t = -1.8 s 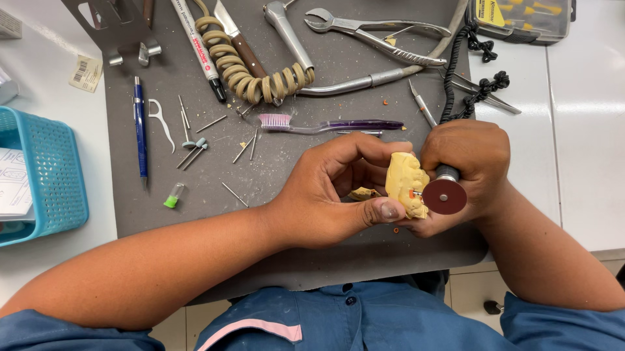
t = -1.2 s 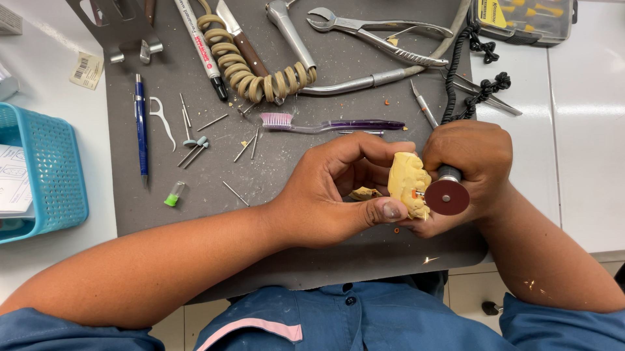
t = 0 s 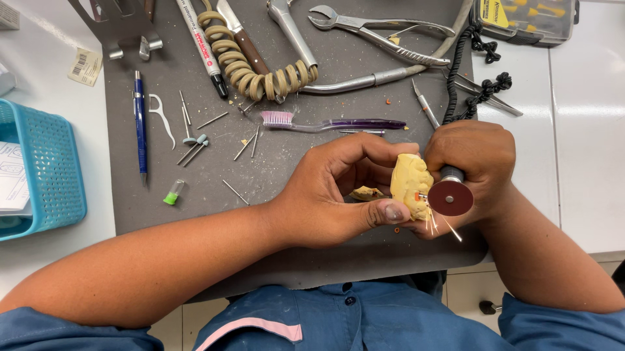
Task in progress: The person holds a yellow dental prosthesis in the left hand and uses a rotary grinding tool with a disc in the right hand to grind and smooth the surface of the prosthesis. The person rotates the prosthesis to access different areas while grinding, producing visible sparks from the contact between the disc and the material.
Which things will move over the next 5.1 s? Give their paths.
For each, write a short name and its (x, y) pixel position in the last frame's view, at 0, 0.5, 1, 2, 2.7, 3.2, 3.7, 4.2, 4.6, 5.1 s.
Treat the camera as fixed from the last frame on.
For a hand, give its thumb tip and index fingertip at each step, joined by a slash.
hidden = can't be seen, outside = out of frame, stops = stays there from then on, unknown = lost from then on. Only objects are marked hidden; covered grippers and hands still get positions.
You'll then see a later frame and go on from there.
yellow dental cast with metal attachments: (411, 186) (390, 172) (304, 159) (208, 100) (171, 87) (153, 76) (122, 57) (95, 43) (60, 25) (28, 26)
rotary grinding tool with red disc: (452, 176) (434, 162) (359, 153) (273, 99) (242, 88) (222, 77) (197, 61) (177, 49) (157, 36) (134, 38)
left hand: (399, 215)/(407, 163) (377, 197)/(387, 147) (286, 186)/(306, 134) (186, 123)/(218, 82) (146, 111)/(181, 67) (125, 100)/(167, 56) (88, 80)/(143, 38) (60, 68)/(116, 22) (19, 47)/(86, 5) outside/(55, 8)
right hand: (399, 207)/(440, 178) (380, 197)/(423, 161) (320, 179)/(360, 144) (231, 141)/(273, 105) (200, 137)/(240, 92) (177, 122)/(221, 81) (152, 95)/(193, 69) (132, 89)/(174, 50) (115, 82)/(159, 42) (86, 99)/(137, 45)

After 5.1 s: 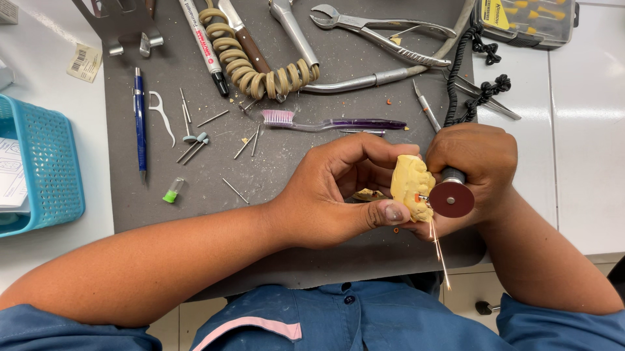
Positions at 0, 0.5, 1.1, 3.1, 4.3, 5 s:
yellow dental cast with metal attachments: (412, 187) (412, 179) (402, 165) (376, 184) (422, 185) (436, 200)
rotary grinding tool with red disc: (453, 177) (455, 170) (454, 157) hidden (507, 182) (496, 198)
left hand: (399, 215)/(407, 162) (398, 209)/(407, 151) (383, 197)/(398, 136) (360, 202)/(365, 172) (421, 214)/(396, 164) (428, 238)/(411, 189)
right hand: (400, 220)/(441, 176) (396, 205)/(440, 169) (385, 192)/(439, 158) (413, 181)/(405, 185) (446, 221)/(490, 184) (446, 222)/(483, 197)

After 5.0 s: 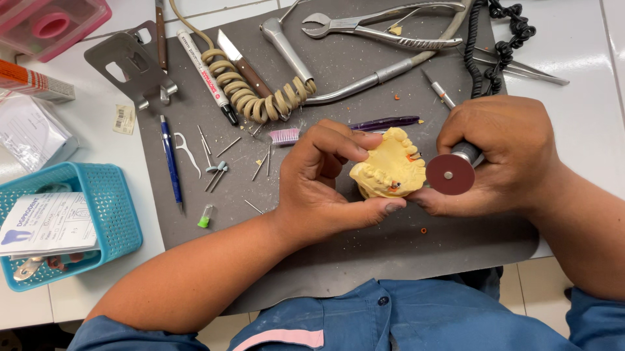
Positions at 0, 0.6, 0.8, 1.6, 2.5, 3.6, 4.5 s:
yellow dental cast with metal attachments: (391, 168) (403, 184) (410, 189) (420, 197) (428, 195) (432, 190) (432, 189)
rotary grinding tool with red disc: (465, 155) (466, 168) (468, 173) (471, 174) (478, 170) (483, 166) (484, 165)
left hand: (391, 209)/(359, 160) (398, 217)/(393, 152) (405, 226)/(402, 155) (415, 232)/(409, 170) (423, 228)/(420, 161) (429, 225)/(423, 162) (428, 224)/(424, 161)
right hand: (414, 190)/(451, 155) (409, 228)/(459, 165) (415, 236)/(464, 170) (424, 243)/(472, 175) (432, 237)/(478, 171) (436, 227)/(481, 168) (436, 225)/(481, 166)

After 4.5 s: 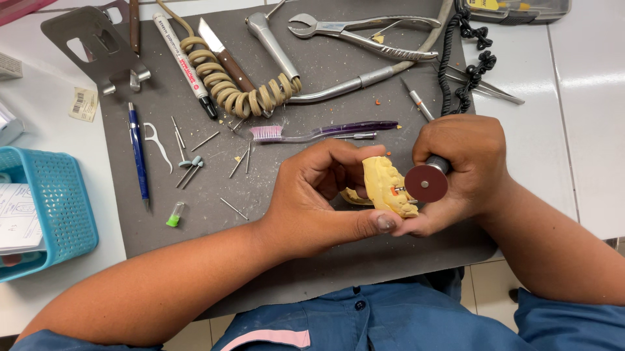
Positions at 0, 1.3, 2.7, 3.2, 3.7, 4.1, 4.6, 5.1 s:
left hand: (383, 222)/(381, 159) (386, 225)/(384, 160) (385, 229)/(382, 164) (384, 227)/(384, 164) (384, 228)/(383, 165) (386, 231)/(384, 167) stops

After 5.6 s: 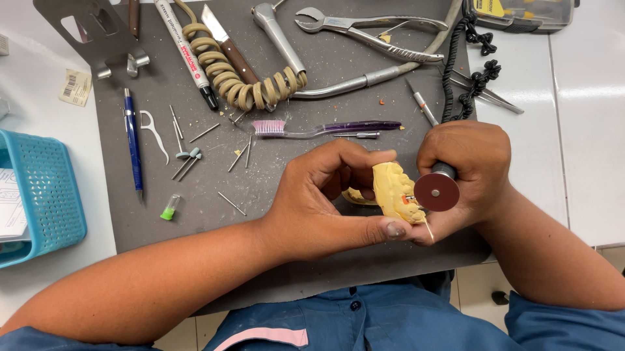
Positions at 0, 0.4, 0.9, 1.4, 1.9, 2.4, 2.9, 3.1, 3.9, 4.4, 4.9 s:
left hand: (393, 228)/(389, 172) (395, 227)/(393, 170) (399, 229)/(397, 168) (400, 230)/(395, 174) (402, 232)/(396, 175) (403, 233)/(399, 174) stops
right hand: (394, 219)/(436, 175) (398, 218)/(437, 176) (399, 220)/(440, 178) (404, 221)/(444, 178) (404, 221)/(445, 178) (404, 223)/(446, 179) (406, 222)/(447, 178) (404, 223)/(446, 180) (403, 221)/(445, 179) (405, 217)/(445, 178) (407, 218)/(447, 178)

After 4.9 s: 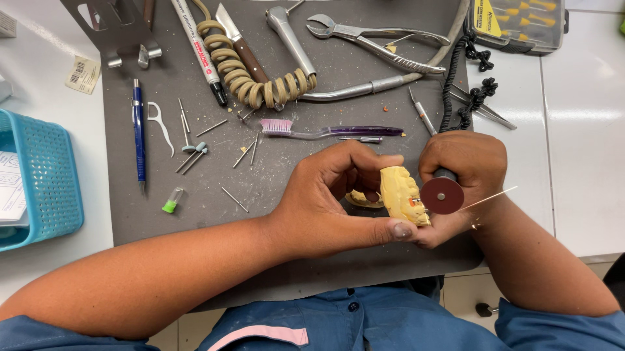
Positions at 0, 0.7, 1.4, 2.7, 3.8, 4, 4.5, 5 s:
left hand: (399, 230)/(396, 173) (398, 231)/(393, 174) (398, 231)/(394, 174) (395, 234)/(389, 179) (394, 236)/(387, 182) stops

